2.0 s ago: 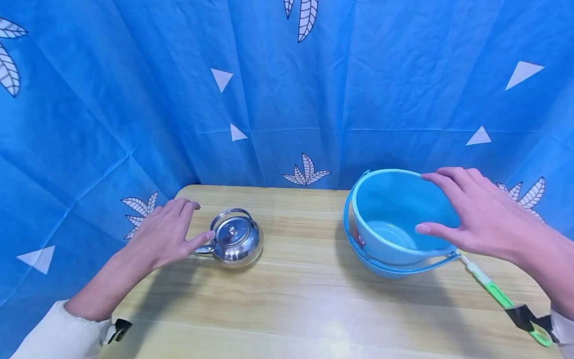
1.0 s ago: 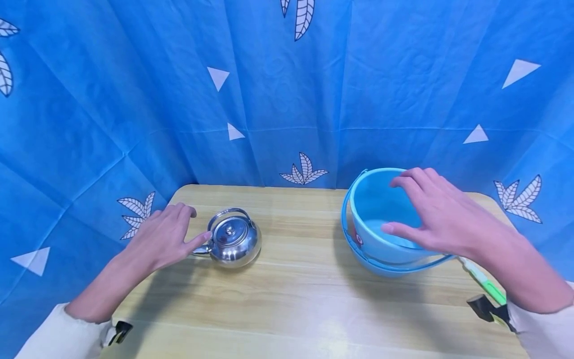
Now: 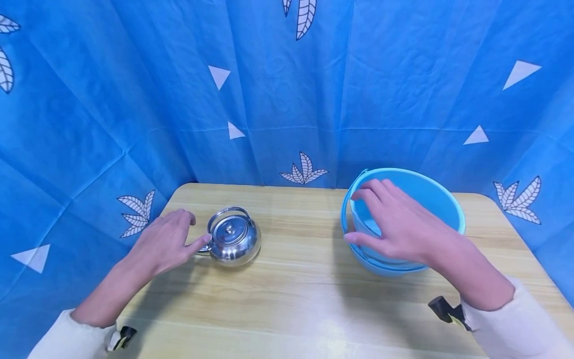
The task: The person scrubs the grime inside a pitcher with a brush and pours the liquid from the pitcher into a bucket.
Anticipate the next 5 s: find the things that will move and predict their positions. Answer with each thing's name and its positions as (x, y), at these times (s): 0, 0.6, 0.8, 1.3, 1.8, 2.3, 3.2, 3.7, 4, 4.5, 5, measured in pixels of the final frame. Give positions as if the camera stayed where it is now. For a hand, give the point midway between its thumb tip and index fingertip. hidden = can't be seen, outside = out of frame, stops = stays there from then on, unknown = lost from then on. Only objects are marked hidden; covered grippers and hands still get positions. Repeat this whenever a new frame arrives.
left hand: (195, 231) (199, 235) (201, 236) (204, 238) stops
right hand: (347, 218) (326, 225) (319, 229) (304, 234) (295, 237) (282, 239) (268, 237) (262, 236) (260, 234) (255, 230) (250, 225)

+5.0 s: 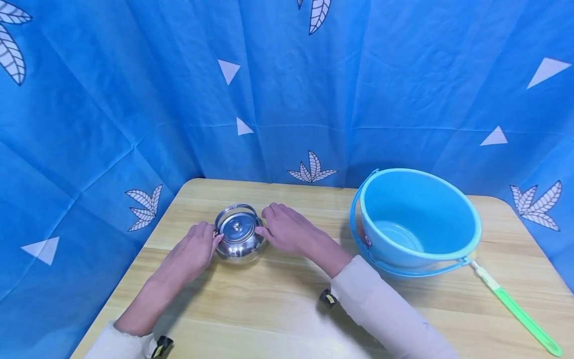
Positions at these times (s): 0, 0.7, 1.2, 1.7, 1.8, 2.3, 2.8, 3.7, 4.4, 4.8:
stainless steel teapot pitcher: (240, 237) (240, 238) (241, 238) (241, 238) (241, 239) (245, 240) (249, 242) (260, 245) (273, 250) (277, 252)
round steel lid with knob: (238, 227) (238, 227) (238, 227) (238, 229) (237, 229) (241, 230) (246, 232) (259, 235) (271, 239) (276, 241)
left hand: (212, 238) (212, 239) (213, 239) (213, 241) (214, 241) (217, 243) (222, 244) (234, 248) (245, 249) (250, 250)
right hand: (257, 223) (254, 224) (256, 228) (257, 228) (258, 228) (260, 232) (264, 235) (277, 241) (290, 247) (294, 250)

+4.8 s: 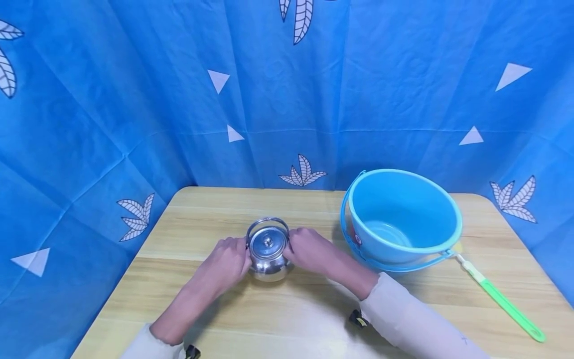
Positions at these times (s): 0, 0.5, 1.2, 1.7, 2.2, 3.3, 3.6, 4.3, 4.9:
stainless steel teapot pitcher: (269, 253) (275, 255) (285, 260) (293, 264) (298, 267) (304, 273) stops
round steel lid with knob: (268, 243) (274, 245) (284, 250) (292, 254) (299, 257) (303, 262) stops
left hand: (243, 253) (250, 253) (260, 256) (268, 259) (273, 263) (278, 267) stops
right hand: (286, 251) (293, 254) (302, 260) (312, 263) (318, 267) (324, 271) (324, 270) (326, 265) (319, 255)

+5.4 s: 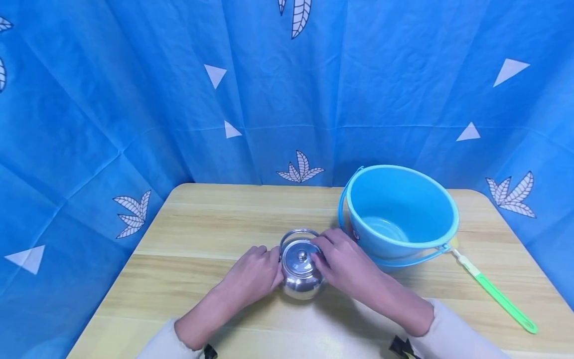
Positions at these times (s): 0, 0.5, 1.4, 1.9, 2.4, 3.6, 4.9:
round steel lid with knob: (302, 258) (302, 258) (302, 257) (302, 257) (302, 257) (310, 259) (332, 268)
right hand: (309, 251) (300, 254) (294, 257) (292, 257) (292, 257) (303, 259) (326, 268)

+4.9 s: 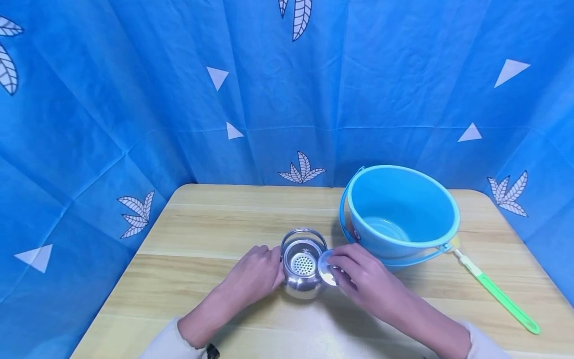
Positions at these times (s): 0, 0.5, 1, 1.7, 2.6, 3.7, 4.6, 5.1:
round steel lid with knob: (333, 267) (341, 268) (344, 271) (346, 276) (346, 281) (346, 278) (344, 285) (344, 285)
right hand: (326, 268) (336, 269) (340, 273) (341, 278) (343, 279) (341, 278) (331, 274) (319, 261)

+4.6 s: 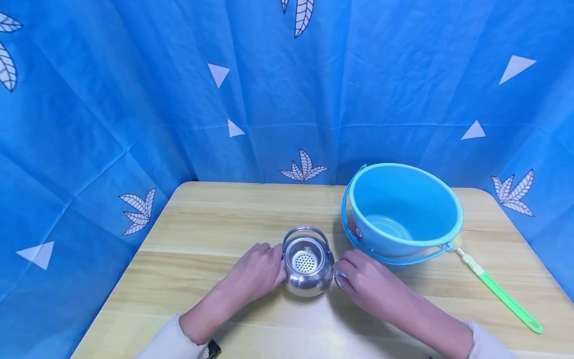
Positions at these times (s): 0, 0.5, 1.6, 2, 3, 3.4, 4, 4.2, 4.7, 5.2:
right hand: (332, 273) (321, 260) (304, 246) (304, 245) (309, 244) (308, 243) stops

